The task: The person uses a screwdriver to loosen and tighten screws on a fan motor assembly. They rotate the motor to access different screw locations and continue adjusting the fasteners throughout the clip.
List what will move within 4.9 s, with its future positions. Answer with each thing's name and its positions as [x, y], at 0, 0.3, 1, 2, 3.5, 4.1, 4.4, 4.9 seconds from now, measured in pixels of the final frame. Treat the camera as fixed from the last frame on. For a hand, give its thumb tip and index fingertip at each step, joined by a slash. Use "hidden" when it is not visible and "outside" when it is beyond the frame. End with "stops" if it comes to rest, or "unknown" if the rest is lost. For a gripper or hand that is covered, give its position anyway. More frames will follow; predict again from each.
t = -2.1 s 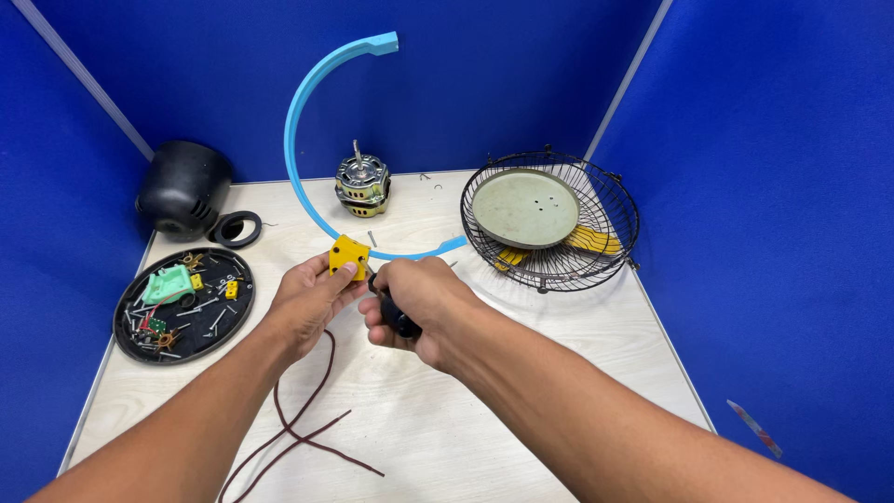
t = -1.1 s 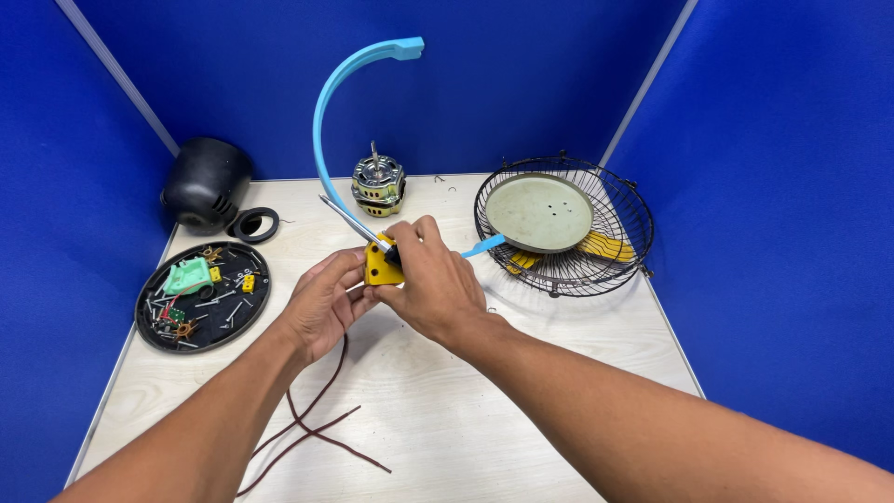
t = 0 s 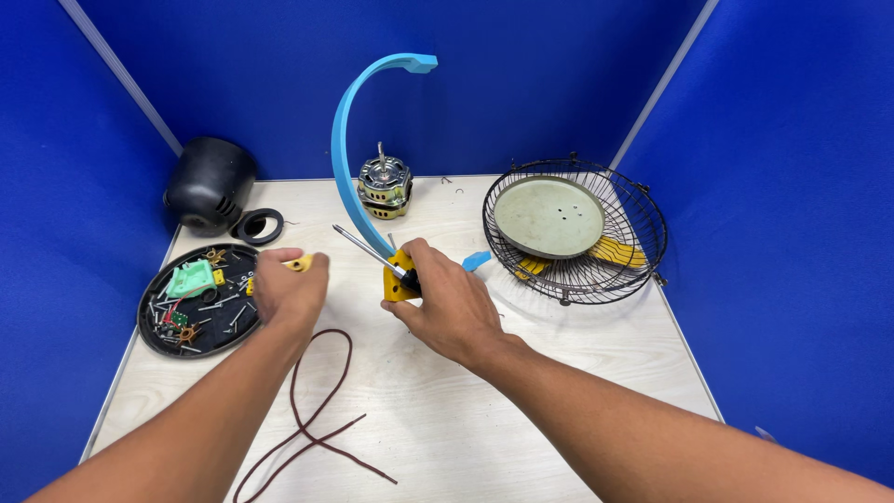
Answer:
black-handled screwdriver: [397, 271] [394, 270] [402, 291] [424, 298] [413, 257] [408, 317] [412, 303] [508, 268]
light blue curved plastic bracket: [344, 184] [344, 184] [360, 186] [370, 197] [341, 252] [328, 285] [344, 242] [482, 238]
yellow plastic clamp half with holes: [397, 281] [391, 280] [411, 275] [428, 282] [395, 285] [306, 297] [285, 266] [356, 250]
yellow plastic clamp half with round socket: hidden hidden [371, 289] [390, 304] [361, 303] [298, 271] [308, 280] [377, 262]
small yellow plastic knob: [298, 263] [238, 276] [270, 282] stops
left hand: [322, 259]/[296, 258] [254, 283]/[227, 270] [382, 251]/[403, 253] [416, 265]/[423, 266] [399, 254]/[378, 302] [288, 259]/[299, 273] [272, 259]/[284, 274] [352, 242]/[358, 257]
right hand: [386, 308]/[407, 261] [380, 307]/[402, 263] [397, 313]/[419, 265] [410, 319]/[437, 284] [367, 303]/[406, 267] [415, 337]/[416, 322] [439, 315]/[432, 309] [531, 298]/[528, 276]

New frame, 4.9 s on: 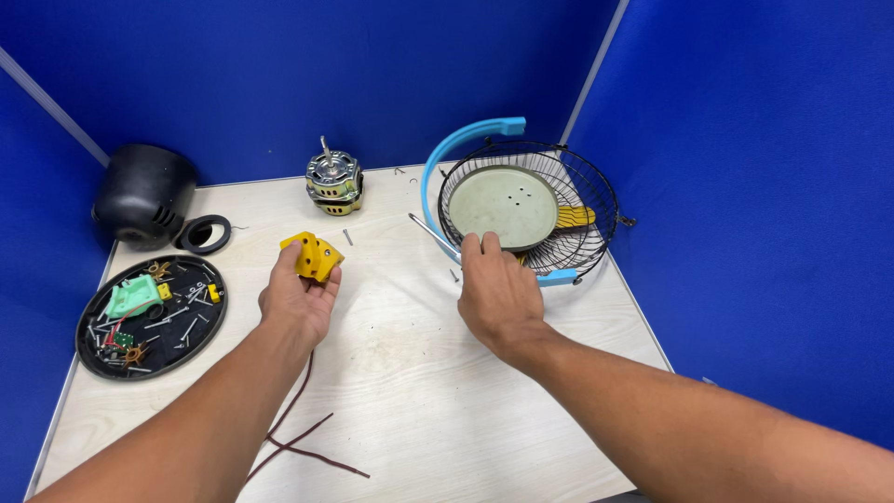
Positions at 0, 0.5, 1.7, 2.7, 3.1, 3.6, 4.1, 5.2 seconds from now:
black-handled screwdriver: [455, 256] [443, 250] [447, 246] [427, 228] [422, 223] [402, 228] [404, 239] [417, 282]
yellow plastic clamp half with holes: [303, 251] [371, 240] [501, 188] stops
yellow plastic clamp half with round socket: [326, 261] [394, 248] [518, 223] stops
metal fan motor: [334, 183] [334, 183] [334, 183] [343, 164] [327, 175] [332, 201] [349, 241] [360, 274]
left hand: [294, 243]/[304, 258] [379, 234]/[377, 233] [333, 265]/[338, 263] [375, 188]/[314, 171] [334, 175]/[304, 194] [290, 191]/[352, 203] [310, 216]/[366, 240] [374, 314]/[361, 250]
right hand: [481, 284]/[476, 262] [431, 248]/[452, 229] [430, 256]/[448, 234] [426, 232]/[432, 216] [418, 228]/[427, 215] [355, 197]/[381, 219] [351, 218]/[385, 248] [366, 289]/[406, 277]

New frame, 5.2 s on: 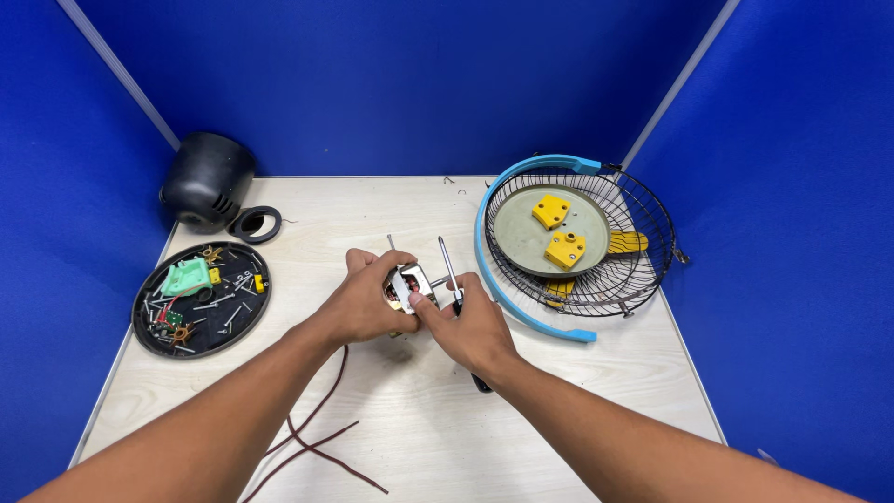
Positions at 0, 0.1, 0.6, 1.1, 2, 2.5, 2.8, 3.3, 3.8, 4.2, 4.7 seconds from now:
black-handled screwdriver: [458, 299] [457, 297] [453, 289] [445, 287] [453, 306] [454, 308] [465, 306] [485, 304] stops
metal fan motor: [407, 289] [406, 288] [406, 278] [403, 273] [379, 258] [339, 260] [335, 268] [309, 264] [300, 247] [294, 246] [249, 231]
long silver screw: [391, 242] [391, 242] [391, 242] [391, 242] [391, 242] [391, 242] [391, 242] [391, 242] [390, 244] [382, 276] [312, 290]
left hand: [415, 329]/[408, 262] [415, 328]/[408, 264] [416, 307]/[402, 255] [411, 290]/[387, 251] [385, 258]/[361, 253] [342, 248]/[342, 264] [336, 259]/[319, 268] [313, 255]/[297, 261] [306, 243]/[287, 246] [299, 241]/[283, 242] [249, 220]/[242, 227]
right hand: [410, 303]/[449, 295] [410, 300]/[449, 291] [412, 272]/[442, 300] [407, 266]/[431, 303] [421, 323]/[444, 326] [451, 330]/[461, 305] [461, 327]/[474, 307] [410, 307]/[414, 280] [368, 287]/[381, 250] [396, 280]/[386, 280] [312, 299]/[319, 281]

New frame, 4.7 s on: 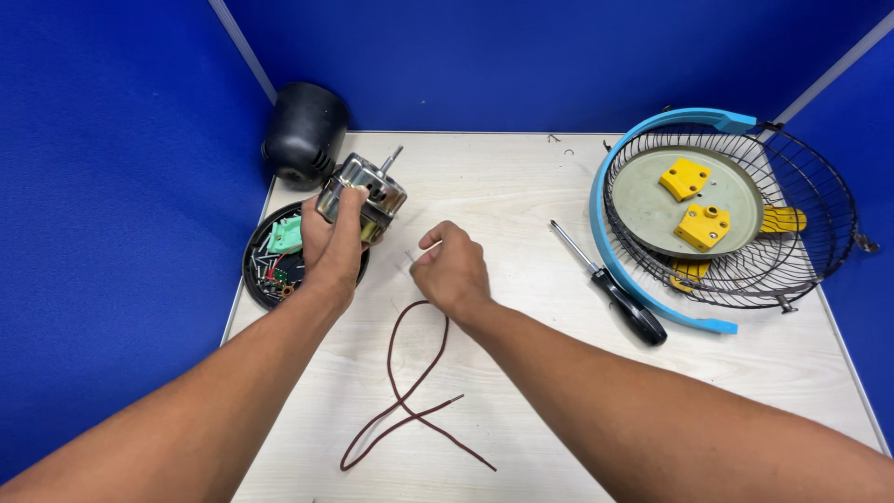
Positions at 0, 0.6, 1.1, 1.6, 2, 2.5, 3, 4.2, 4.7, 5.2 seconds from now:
black-handled screwdriver: [605, 281] [605, 281] [619, 298] [606, 254] [564, 263] [584, 293] [598, 283] [599, 258] [598, 258] [595, 264]
metal fan motor: [363, 198] [409, 218] [495, 244] [491, 239] [494, 254] [499, 266] [504, 263] [508, 254] stops
left hand: [362, 186]/[350, 192] [427, 220]/[387, 196] [511, 267]/[474, 213] [505, 263]/[459, 200] [498, 255]/[464, 200] [490, 280]/[485, 215] [500, 285]/[491, 218] [499, 275]/[491, 216] stops
right hand: [420, 271]/[426, 251] [535, 267]/[538, 243] [602, 303]/[599, 273] [621, 271]/[608, 259] [569, 283]/[559, 256] [605, 321]/[589, 297] [626, 309]/[604, 291] [616, 282]/[615, 272] [609, 287]/[622, 268] [600, 294]/[623, 278]

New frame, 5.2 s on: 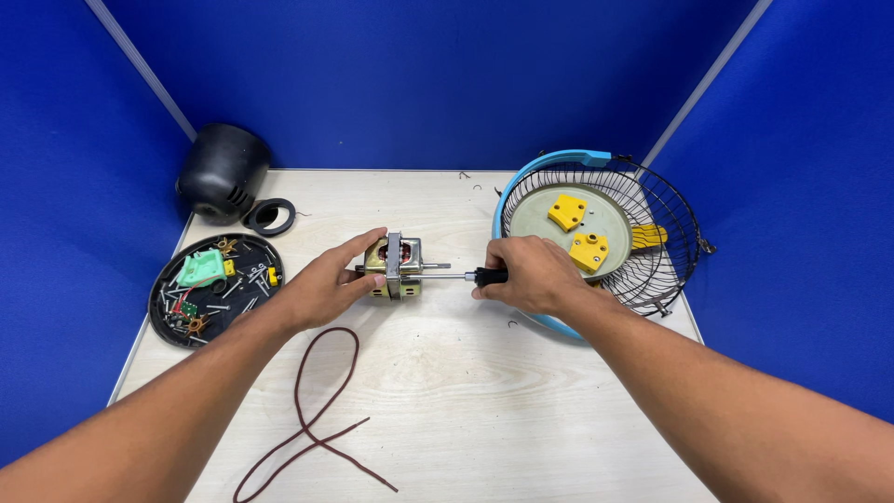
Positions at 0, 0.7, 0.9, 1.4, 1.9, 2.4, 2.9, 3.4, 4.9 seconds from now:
right hand: [477, 299]/[498, 286] [499, 291]/[492, 277] [494, 289]/[491, 279] [483, 294]/[491, 284] [473, 300]/[491, 285] [484, 293]/[492, 272] [492, 290]/[496, 280] [506, 294]/[505, 291] [488, 296]/[500, 272]

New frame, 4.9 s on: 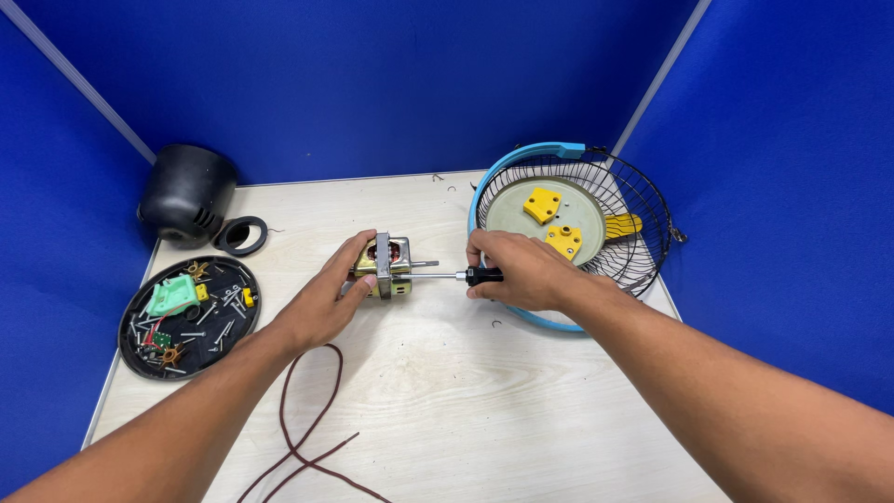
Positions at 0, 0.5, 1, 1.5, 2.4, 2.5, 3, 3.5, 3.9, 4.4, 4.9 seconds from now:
right hand: [470, 300]/[481, 274] [467, 294]/[480, 271] [482, 282]/[483, 280] [477, 285]/[477, 257] [481, 282]/[487, 267] [481, 285]/[487, 266] [485, 274]/[485, 264] [490, 287]/[486, 275] [484, 283]/[479, 268] [490, 283]/[479, 260] [477, 285]/[484, 260]

